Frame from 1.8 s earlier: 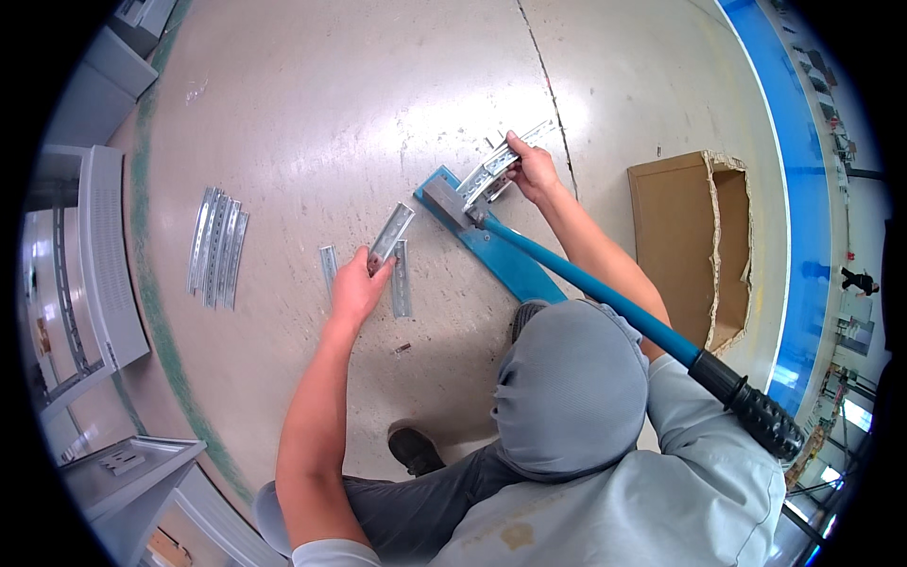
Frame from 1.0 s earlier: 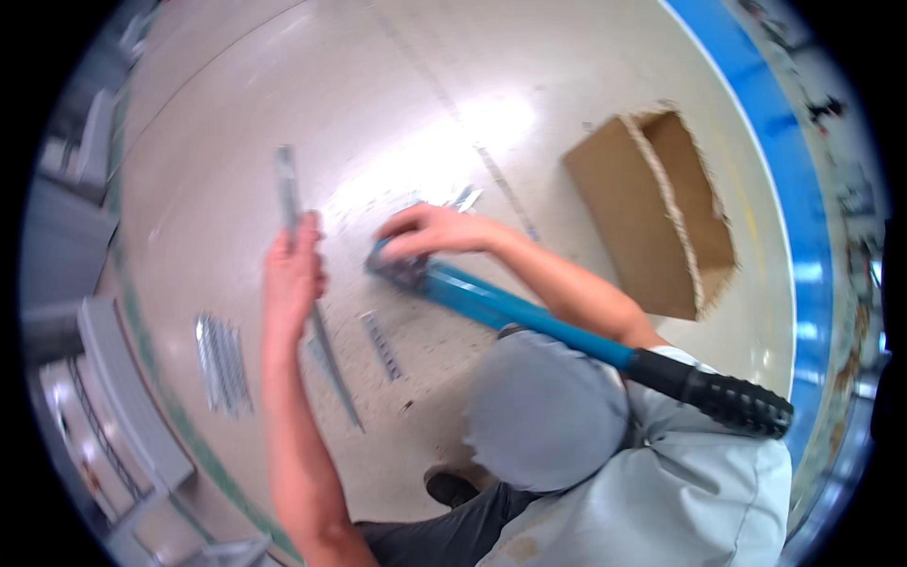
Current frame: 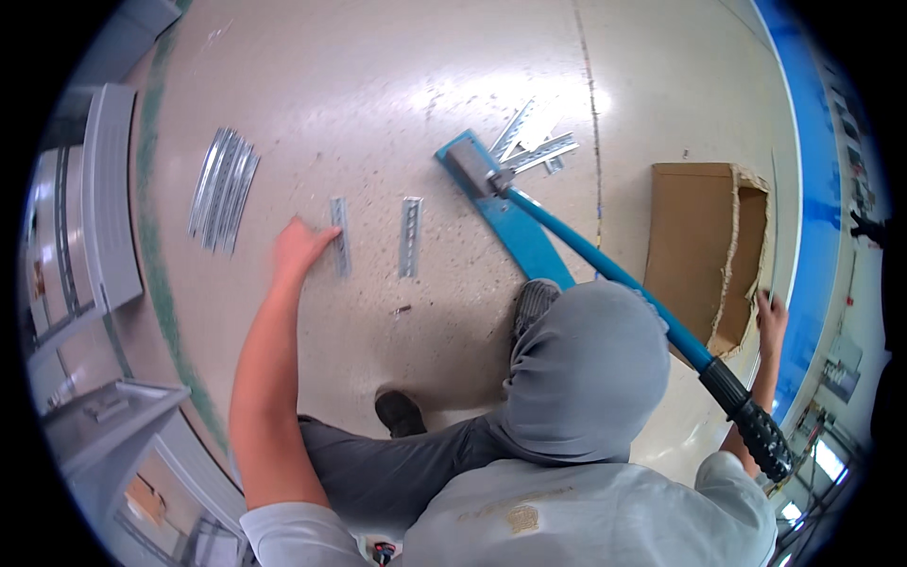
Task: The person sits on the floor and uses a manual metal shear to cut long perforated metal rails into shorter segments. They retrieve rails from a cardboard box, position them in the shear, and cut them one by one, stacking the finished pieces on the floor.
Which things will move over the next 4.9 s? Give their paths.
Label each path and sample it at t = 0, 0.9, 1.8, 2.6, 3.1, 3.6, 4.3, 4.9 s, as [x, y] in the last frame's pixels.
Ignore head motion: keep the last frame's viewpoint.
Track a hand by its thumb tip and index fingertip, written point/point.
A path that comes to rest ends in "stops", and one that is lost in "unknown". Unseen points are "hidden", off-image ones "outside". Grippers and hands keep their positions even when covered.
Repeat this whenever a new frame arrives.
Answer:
short metal rail piece: [340, 235] [384, 234] [407, 231] hidden hidden hidden hidden hidden
bundle of short metal rail pieces: [530, 145] [521, 142] [535, 155] [294, 182] [231, 192] [141, 278] [184, 381] [222, 497]
left hand: [336, 231]/[302, 228] [384, 240]/[367, 240] [416, 251]/[397, 243] [286, 215]/[293, 204] [191, 186]/[237, 179] [114, 276]/[120, 259] [151, 392]/[167, 379] [187, 500]/[191, 488]
right hand: [764, 289]/[762, 300] [540, 137]/[516, 113] [538, 168]/[554, 139] [584, 265]/[586, 251] [368, 214]/[384, 183] [83, 281]/[99, 242] [143, 380]/[141, 367] [99, 318]/[107, 303]

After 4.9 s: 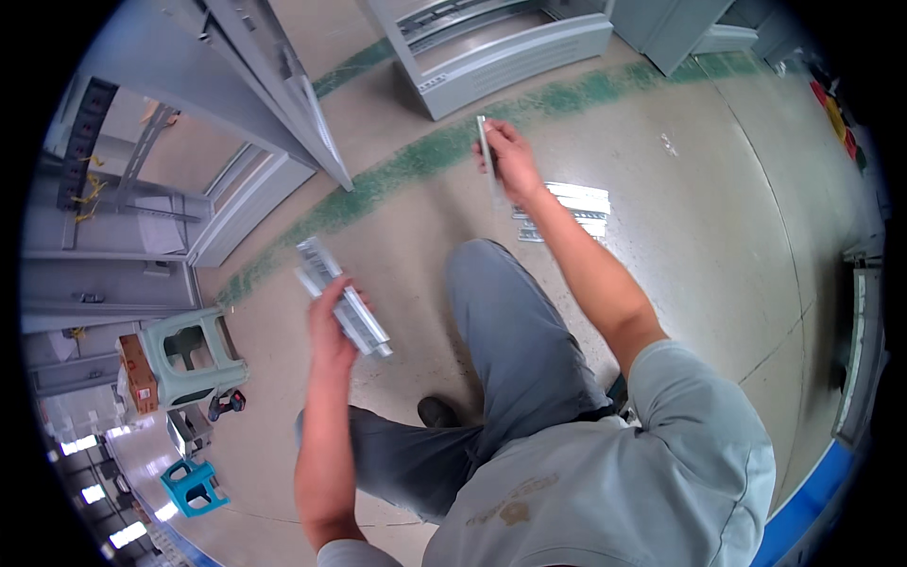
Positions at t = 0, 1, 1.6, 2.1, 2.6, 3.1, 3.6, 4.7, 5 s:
bundle of short metal rail pieces: [340, 298] [276, 321] [276, 322] [292, 315] [291, 326] [258, 345] [252, 377] [287, 461] [282, 476]
medium metal rail: hidden [562, 175] [510, 104] stops
short metal rail piece: [488, 159] hidden [534, 140] stops
medium metal rail: hidden hidden hidden hidden [547, 206] [370, 242] [282, 249] stops
medium metal rail: hidden hidden hidden hidden hidden [378, 234] [434, 295] [267, 446] [293, 445]
left hand: [336, 272]/[344, 268] [267, 304]/[279, 299] [258, 305]/[275, 297] [260, 303]/[292, 284] [268, 316]/[293, 300] [240, 333]/[268, 324] [241, 365]/[262, 354] [278, 452]/[284, 449] [285, 471]/[290, 476]
right hand: [482, 129]/[482, 126] [561, 179]/[568, 174] [575, 210]/[581, 207] [569, 227]/[576, 219] [564, 213]/[568, 211] [386, 229]/[390, 232] [473, 287]/[467, 285] [295, 444]/[293, 442] [314, 439]/[311, 436]

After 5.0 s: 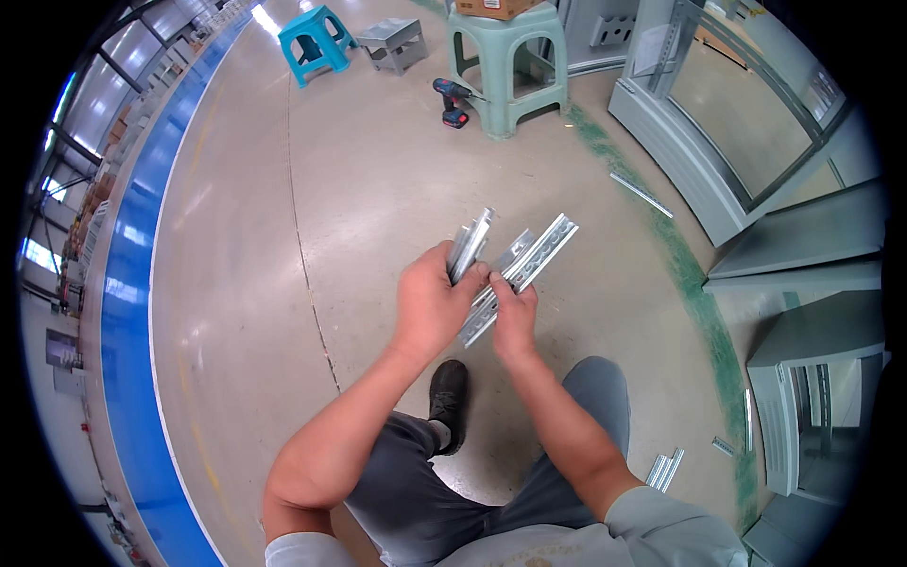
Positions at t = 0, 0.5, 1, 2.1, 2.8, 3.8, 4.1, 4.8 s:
bundle of short metal rail pieces: [468, 255] [472, 313] [426, 290] [514, 288] [674, 328] [742, 460] [779, 462] [787, 456]
medium metal rail: [522, 278] [426, 271] [424, 91] hidden hidden hidden hidden hidden
pair of metal rail pieces: hidden hidden hidden hidden hidden [675, 460] [657, 534] outside
left hand: [484, 268]/[468, 269] [479, 331]/[465, 321] [450, 277]/[445, 294] [531, 285]/[529, 282] [697, 293]/[674, 318] [745, 469]/[738, 465] [778, 472]/[769, 467] [788, 468]/[778, 462]
right hand: [493, 278]/[493, 270] [421, 276]/[422, 276] [458, 306]/[441, 293] [615, 273]/[611, 278] [641, 477]/[651, 478] [698, 494]/[695, 488] [685, 540]/[675, 539] [621, 473]/[621, 474]

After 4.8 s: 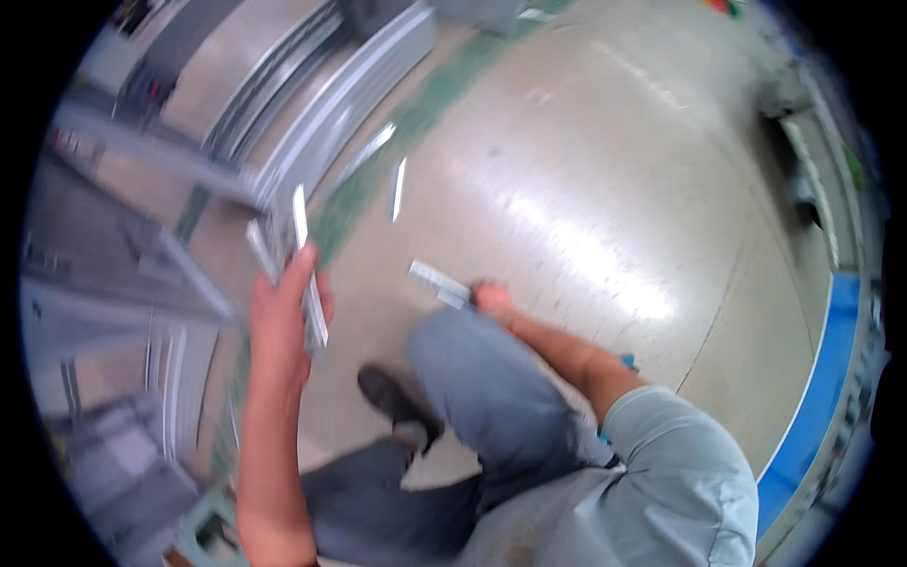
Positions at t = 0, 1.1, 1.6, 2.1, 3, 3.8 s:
bundle of short metal rail pieces: [295, 266] [402, 320] [417, 213] outside outside outside
stack of medium metal rails: [451, 288] [411, 158] outside hidden hidden outside
left hand: [309, 240]/[317, 256] [389, 287]/[405, 287] [505, 116]/[492, 124] unknown
right hand: [474, 299]/[476, 293] [414, 253]/[422, 257] [571, 14]/[540, 61] unknown

